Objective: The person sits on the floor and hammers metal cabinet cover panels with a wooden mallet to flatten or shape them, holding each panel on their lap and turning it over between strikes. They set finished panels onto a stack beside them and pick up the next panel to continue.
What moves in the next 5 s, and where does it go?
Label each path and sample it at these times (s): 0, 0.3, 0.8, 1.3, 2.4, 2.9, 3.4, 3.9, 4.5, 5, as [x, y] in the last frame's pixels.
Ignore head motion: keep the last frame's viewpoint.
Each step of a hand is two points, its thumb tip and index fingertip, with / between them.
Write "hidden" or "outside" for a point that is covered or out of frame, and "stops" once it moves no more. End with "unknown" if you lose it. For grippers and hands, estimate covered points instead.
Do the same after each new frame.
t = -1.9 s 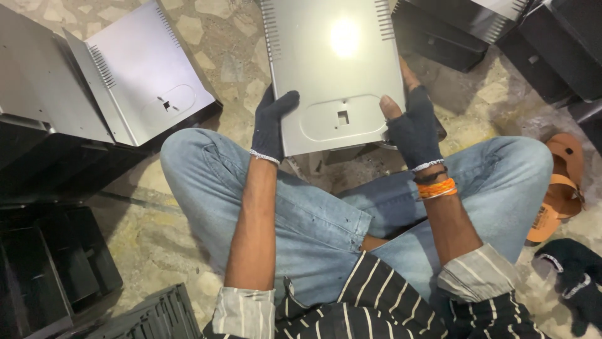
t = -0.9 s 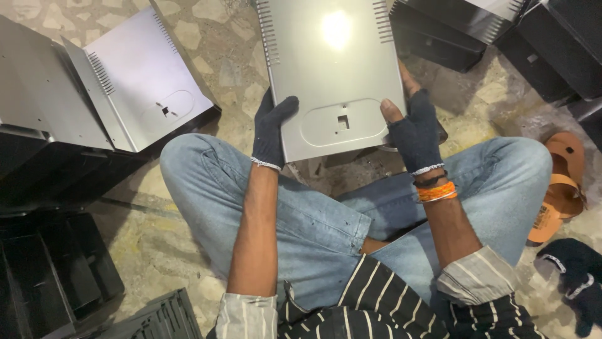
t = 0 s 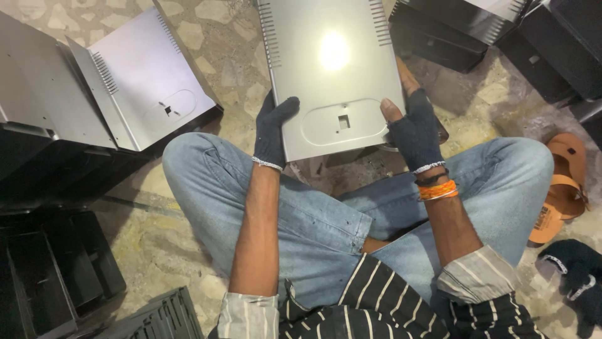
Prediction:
silver vented cover panel: [332, 66] [331, 71] [330, 71] [328, 74] [324, 79] [325, 79] [323, 79] [332, 69] stops
wooden-handled hammer: [406, 75] [406, 75] [429, 74] [366, 154] [513, 131] [520, 97] [426, 115] [389, 137] [406, 91] [420, 103]
left hand: [294, 103]/[290, 85] [295, 104]/[289, 84] [290, 104]/[288, 86] [290, 107]/[285, 90] [290, 109]/[287, 98] [292, 108]/[288, 97] [292, 109]/[289, 94] stops
right hand: [384, 103]/[400, 73] [414, 89]/[426, 68] [429, 100]/[433, 84] [377, 193]/[393, 165] [441, 186]/[460, 162] [445, 148]/[474, 129] [406, 147]/[437, 146] [376, 166]/[395, 156] [408, 113]/[403, 91] [389, 77]/[380, 77]

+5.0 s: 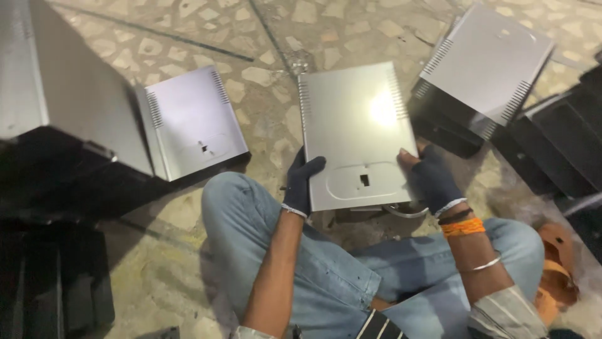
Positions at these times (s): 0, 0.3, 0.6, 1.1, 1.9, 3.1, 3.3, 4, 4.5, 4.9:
silver vented cover panel: [357, 135] [275, 84] [201, 67] [174, 90] [209, 119] stops
wooden-handled hammer: [426, 170] [436, 179] stops
left hand: [320, 159]/[319, 142] [258, 135]/[260, 121] [179, 85]/[175, 72] [222, 131]/[195, 112] [344, 128]/[335, 116] [343, 164]/[350, 151] [343, 164]/[349, 149] stops
right hand: [405, 146]/[396, 145] [350, 86]/[351, 61] [276, 83]/[279, 78] [241, 121]/[237, 103] [382, 150]/[385, 141] [401, 192]/[403, 190] [400, 191]/[400, 187] [376, 209]/[375, 203] [371, 210]/[370, 200] [381, 192]/[381, 185]

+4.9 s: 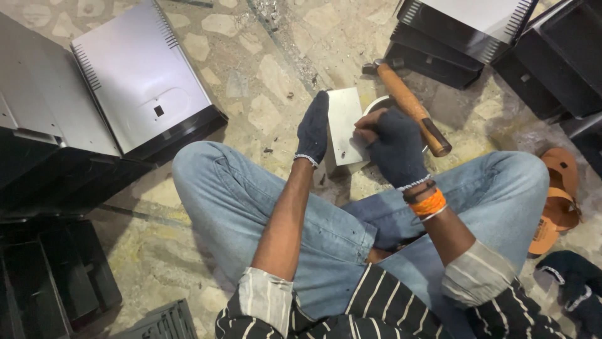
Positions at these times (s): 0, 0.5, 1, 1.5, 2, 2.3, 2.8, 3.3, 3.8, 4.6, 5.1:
silver vented cover panel: [468, 15] [468, 15] [468, 15] [468, 15] [468, 15] [468, 15] outside [457, 18] outside [325, 52] [341, 78]
rectangular metal block: [345, 127] [345, 127] [346, 128] [340, 133] [333, 123] [338, 167] stops
small metal rivet: [357, 128] [351, 121] [340, 124] [340, 124] [340, 124] [340, 124] [340, 124] [340, 124] [340, 124] hidden hidden
left hand: [321, 110]/[323, 95] [323, 107]/[324, 95] [320, 109]/[325, 95] [314, 116]/[319, 100] [314, 107]/[313, 91] [294, 89]/[301, 80] [426, 59]/[431, 62] [425, 71]/[430, 71] outside [266, 94]/[265, 72] [297, 124]/[291, 105]
right hand: [361, 132]/[360, 125] [354, 126]/[354, 119] [352, 173]/[347, 142] [338, 174]/[346, 148] [337, 166]/[344, 144] [361, 149]/[358, 122] [463, 37]/outside [441, 101]/[446, 95] outside [458, 77]/[434, 48] [385, 125]/[406, 80]

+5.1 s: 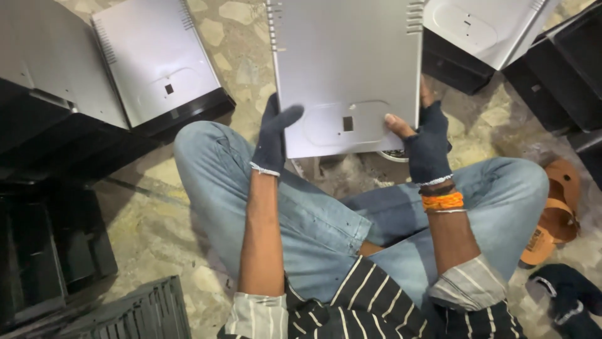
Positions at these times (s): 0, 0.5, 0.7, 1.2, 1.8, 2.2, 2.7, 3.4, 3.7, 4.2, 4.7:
silver vented cover panel: [346, 64] [336, 67] [334, 67] [333, 66] [325, 66] [326, 65] [327, 64] [322, 62] [318, 64] [307, 72] [305, 77]
wooden-handled hammer: [426, 91] [426, 91] [426, 91] [426, 91] [426, 91] [426, 91] [426, 91] [414, 86] [410, 111] [354, 146] [345, 154]
left hand: [297, 109]/[293, 88] [296, 96]/[288, 80] [297, 95]/[288, 79] [295, 97]/[288, 83] [290, 98]/[285, 87] [290, 98]/[287, 88] [292, 99]/[288, 88] [290, 97]/[287, 87] [288, 98]/[284, 87] [287, 100]/[283, 91] [288, 103]/[286, 97]
right hand: [387, 120]/[415, 74] [376, 118]/[398, 76] [378, 115]/[399, 75] [377, 114]/[399, 75] [372, 108]/[383, 76] [373, 109]/[384, 74] [376, 107]/[386, 81] [411, 113]/[419, 104] [385, 156]/[400, 131] [357, 163]/[374, 151] [347, 171]/[357, 158]

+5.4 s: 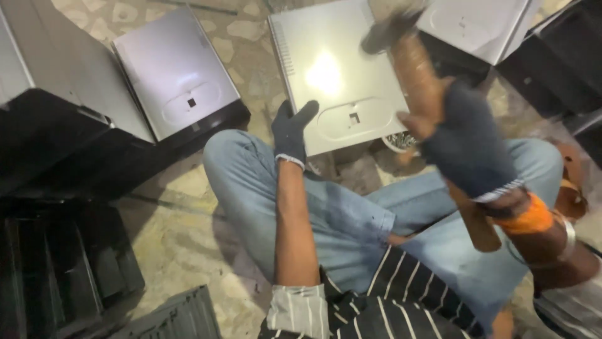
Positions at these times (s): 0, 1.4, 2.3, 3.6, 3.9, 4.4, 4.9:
silver vented cover panel: [339, 73] [340, 72] [339, 62] [187, 71] stops
wooden-handled hammer: [428, 104] [450, 97] hidden [422, 82] stops
left hand: [315, 102]/[311, 97] [317, 101]/[312, 94] [314, 99]/[310, 87] [241, 67]/[248, 51] [273, 71]/[279, 61] [274, 80]/[267, 76] [327, 94]/[329, 90]
right hand: [397, 125]/[422, 123] [423, 91]/[430, 80] [403, 69]/[401, 80] [202, 116]/[189, 110] [210, 89]/[206, 83] [389, 78]/[386, 73] [408, 128]/[416, 122]

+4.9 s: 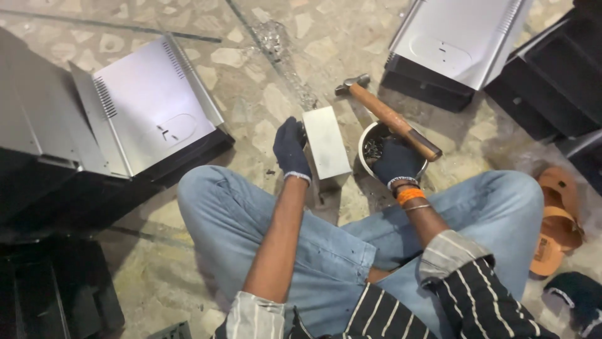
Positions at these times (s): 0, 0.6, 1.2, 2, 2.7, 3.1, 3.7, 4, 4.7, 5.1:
silver vented cover panel: [458, 36] [458, 36] [458, 36] [458, 36] [458, 36] [461, 22] [453, 55] [473, 53] [355, 71] [328, 93]
small metal rivet: hidden hidden hidden [331, 130] [343, 139] [343, 139] [343, 139] [343, 139] hidden hidden
left hand: [291, 124]/[294, 120] [291, 126]/[297, 125] [293, 118]/[302, 118] [295, 116]/[305, 122] [299, 98]/[307, 97] [477, 129]/[472, 118] [453, 118]/[455, 107] [432, 132]/[460, 120] [265, 90]/[310, 85] [290, 116]/[292, 105]
right hand: [376, 155]/[384, 148] [377, 148]/[377, 147] [329, 161]/[328, 158] [341, 138]/[331, 129] [442, 104]/[450, 92] [496, 77]/[521, 72] [481, 124]/[465, 122] [441, 115]/[429, 112] [414, 99]/[409, 84] [390, 144]/[396, 106]

